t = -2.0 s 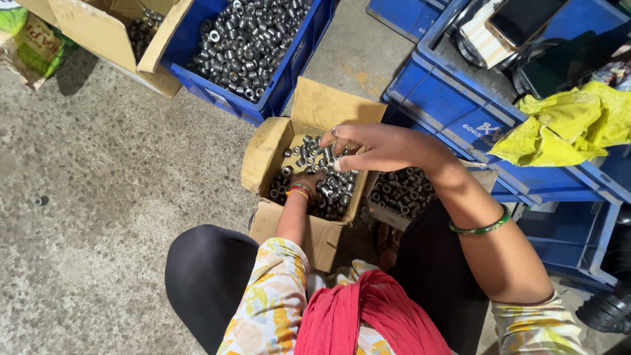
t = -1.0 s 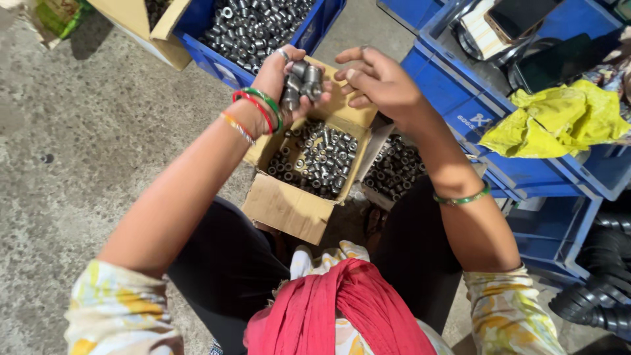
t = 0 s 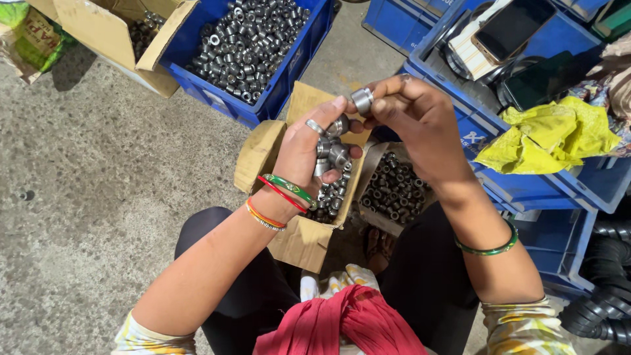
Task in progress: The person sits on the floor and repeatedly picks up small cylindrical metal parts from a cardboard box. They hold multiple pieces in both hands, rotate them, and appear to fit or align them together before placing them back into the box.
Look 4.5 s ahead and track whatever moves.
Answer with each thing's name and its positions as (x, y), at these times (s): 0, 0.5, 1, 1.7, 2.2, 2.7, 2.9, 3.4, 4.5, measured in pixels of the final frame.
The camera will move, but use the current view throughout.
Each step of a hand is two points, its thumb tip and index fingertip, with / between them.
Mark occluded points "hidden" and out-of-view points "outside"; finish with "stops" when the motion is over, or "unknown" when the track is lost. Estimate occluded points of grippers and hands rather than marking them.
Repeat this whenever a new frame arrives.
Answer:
cylindrical steel part: (362, 101) (362, 105) (365, 110) (371, 117) (365, 111) (368, 116) (370, 123) (364, 118) (365, 117)
left hand: (333, 102)/(354, 109) (349, 118)/(357, 114) (354, 119)/(362, 119) (364, 142)/(360, 121) (351, 124)/(361, 122) (354, 142)/(355, 117) (360, 145)/(358, 125) (350, 129)/(361, 127) (352, 131)/(360, 126)
right hand: (377, 105)/(369, 99) (376, 111)/(373, 104) (379, 115)/(375, 110) (386, 121)/(383, 118) (377, 123)/(381, 116) (381, 126)/(380, 121) (388, 121)/(383, 120) (375, 127)/(384, 122) (377, 127)/(383, 119)

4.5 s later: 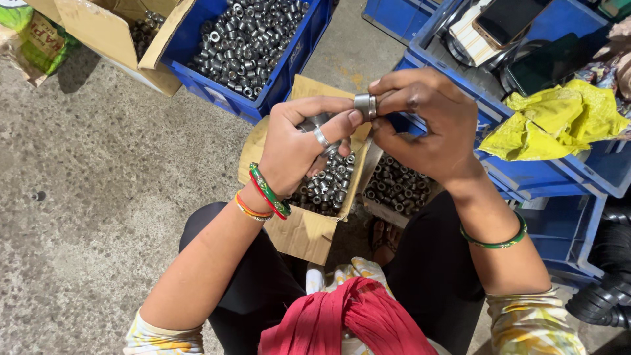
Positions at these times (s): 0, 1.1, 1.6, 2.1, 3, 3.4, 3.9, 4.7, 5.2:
cylindrical steel part: (365, 106) (362, 106) (369, 108) (366, 104) (367, 100) (368, 106) (363, 103) (369, 109) (387, 118)
left hand: (352, 120)/(360, 115) (350, 113)/(359, 116) (363, 132)/(356, 115) (355, 119)/(363, 115) (356, 119)/(358, 107) (361, 129)/(358, 106) (349, 117)/(358, 114) (359, 134)/(359, 110) (339, 116)/(346, 88)
right hand: (377, 115)/(383, 107) (373, 119)/(380, 109) (387, 110)/(384, 110) (380, 114)/(384, 109) (377, 109)/(385, 106) (382, 113)/(383, 110) (375, 115)/(382, 109) (387, 95)/(381, 96) (366, 110)/(360, 100)

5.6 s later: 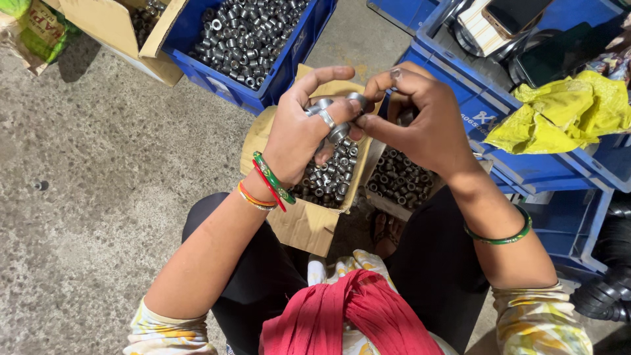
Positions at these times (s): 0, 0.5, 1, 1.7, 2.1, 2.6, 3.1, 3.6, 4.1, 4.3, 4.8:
handful of cylindrical metal parts: (333, 126) (329, 126) (323, 127) (322, 120) (316, 117) (322, 125) (327, 132) (319, 119) (317, 117) (323, 123) (330, 137)
cylindrical steel part: (406, 116) (414, 111) (417, 112) (422, 114) (423, 115) (425, 116) (426, 117) hidden hidden hidden (422, 121)
cylindrical steel part: (357, 103) (362, 85) (366, 92) (366, 92) (369, 92) (369, 97) (366, 97) (374, 93) stops
left hand: (350, 104)/(350, 75) (347, 92)/(360, 94) (356, 116)/(357, 96) (352, 103)/(359, 103) (358, 113)/(357, 105) (356, 122)/(357, 104) (350, 106)/(359, 110) (366, 114)/(366, 106) (359, 111)/(363, 108) (354, 104)/(364, 103) (348, 101)/(364, 104)
right hand: (364, 120)/(370, 100) (369, 103)/(376, 90) (380, 93)/(372, 96) (381, 106)/(382, 94) (381, 104)/(383, 100) (386, 92)/(376, 99) (378, 108)/(381, 96) (383, 101)/(389, 100) (379, 109)/(381, 100) (378, 113)/(381, 98) (381, 116)/(388, 97)

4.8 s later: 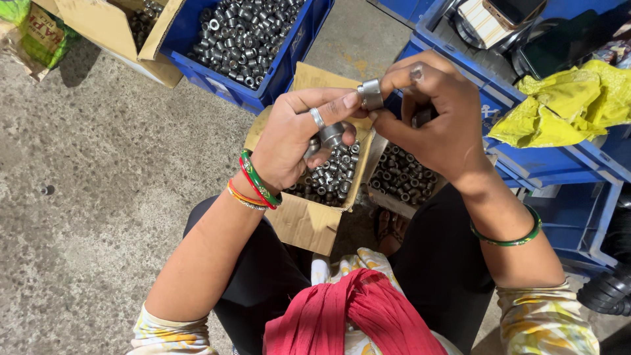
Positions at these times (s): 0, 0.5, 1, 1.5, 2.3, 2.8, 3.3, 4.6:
handful of cylindrical metal parts: (328, 136) (329, 135) (318, 112) (321, 119) (317, 118) (325, 127) (324, 123) (329, 130)
left hand: (346, 99)/(363, 101) (352, 101)/(366, 99) (362, 109)/(366, 99) (354, 103)/(362, 95) (359, 117)/(358, 93) (365, 120)/(364, 98) (366, 120)/(365, 97) (348, 89)/(364, 99)
right hand: (380, 113)/(387, 94) (376, 109)/(389, 81) (371, 107)/(383, 89) (373, 107)/(383, 93) (382, 110)/(384, 95) (390, 110)/(391, 98) (386, 111)/(385, 97) (382, 102)/(384, 94)

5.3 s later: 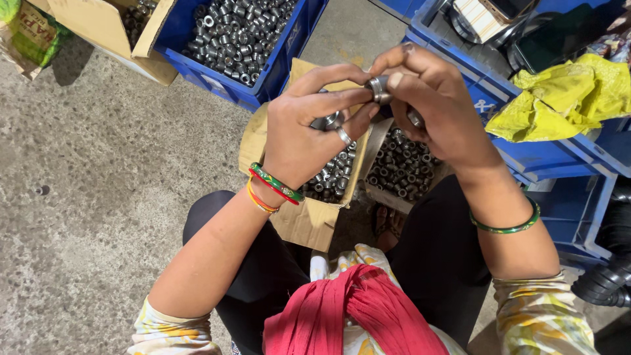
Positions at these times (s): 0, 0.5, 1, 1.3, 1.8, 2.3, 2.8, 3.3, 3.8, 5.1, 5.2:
handful of cylindrical metal parts: (327, 121) (312, 113) (325, 117) (326, 120) (318, 100) (319, 106) (328, 118) (318, 99) (320, 112) (316, 109) (320, 114)
cylindrical steel part: (415, 118) (427, 154) hidden hidden hidden hidden hidden hidden hidden hidden hidden
cylindrical steel part: hidden (332, 105) (344, 102) (358, 86) (367, 75) (366, 83) (367, 79) (372, 82) stops
cylindrical steel part: hidden hidden hidden hidden hidden (321, 96) (335, 111) (324, 95) (326, 103) (320, 99) (325, 104)
left hand: (369, 115)/(367, 93) (322, 81)/(338, 70) (331, 87)/(348, 70) (337, 80)/(361, 73) (349, 85)/(354, 74) (357, 107)/(352, 75) (344, 81)/(363, 82) (357, 97)/(365, 76) (363, 113)/(362, 75) (356, 108)/(355, 77) (357, 111)/(360, 81)
right hand: (393, 79)/(375, 78) (425, 107)/(430, 87) (358, 115)/(357, 99) (372, 90)/(372, 85) (381, 88)/(381, 79) (381, 86)/(371, 85) (381, 88)/(383, 82) (389, 90)/(385, 84) (386, 95)/(383, 90) (379, 96)/(374, 89) (380, 95)/(374, 89)

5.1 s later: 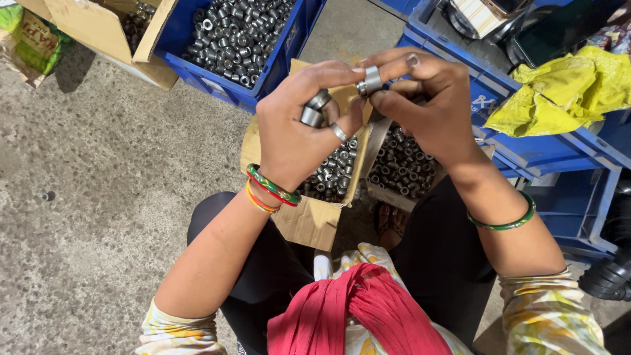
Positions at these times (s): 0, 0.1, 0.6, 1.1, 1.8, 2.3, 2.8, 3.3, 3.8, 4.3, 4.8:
handful of cylindrical metal parts: (314, 108) (318, 113) (315, 116) (330, 115) (312, 105) (309, 110) (316, 118) (305, 105) (308, 118) (309, 109) (309, 115)
cylindrical steel part: (370, 80) (370, 80) (395, 81) (400, 85) (407, 90) (415, 94) (420, 92) (419, 109) (418, 100) (422, 103) (420, 107)
cylindrical steel part: (318, 99) (323, 104) (331, 104) (337, 104) (363, 71) (368, 74) (370, 78) (370, 88) stops
left hand: (354, 107)/(352, 76) (355, 110)/(357, 80) (331, 72)/(340, 59) (329, 67)/(353, 61) (349, 81)/(359, 86) (360, 96)/(357, 84) (362, 105)/(355, 86) (349, 93)/(357, 93) (362, 108)/(354, 92) (357, 102)/(359, 97) (366, 109)/(358, 98)
right hand: (377, 94)/(372, 87) (378, 94)/(372, 87) (412, 59)/(399, 59) (348, 115)/(341, 89) (373, 85)/(371, 72) (383, 82)/(376, 79) (385, 84)/(378, 80) (378, 104)/(376, 87) (385, 92)/(379, 87) (381, 96)/(380, 86) (381, 99)/(383, 86)

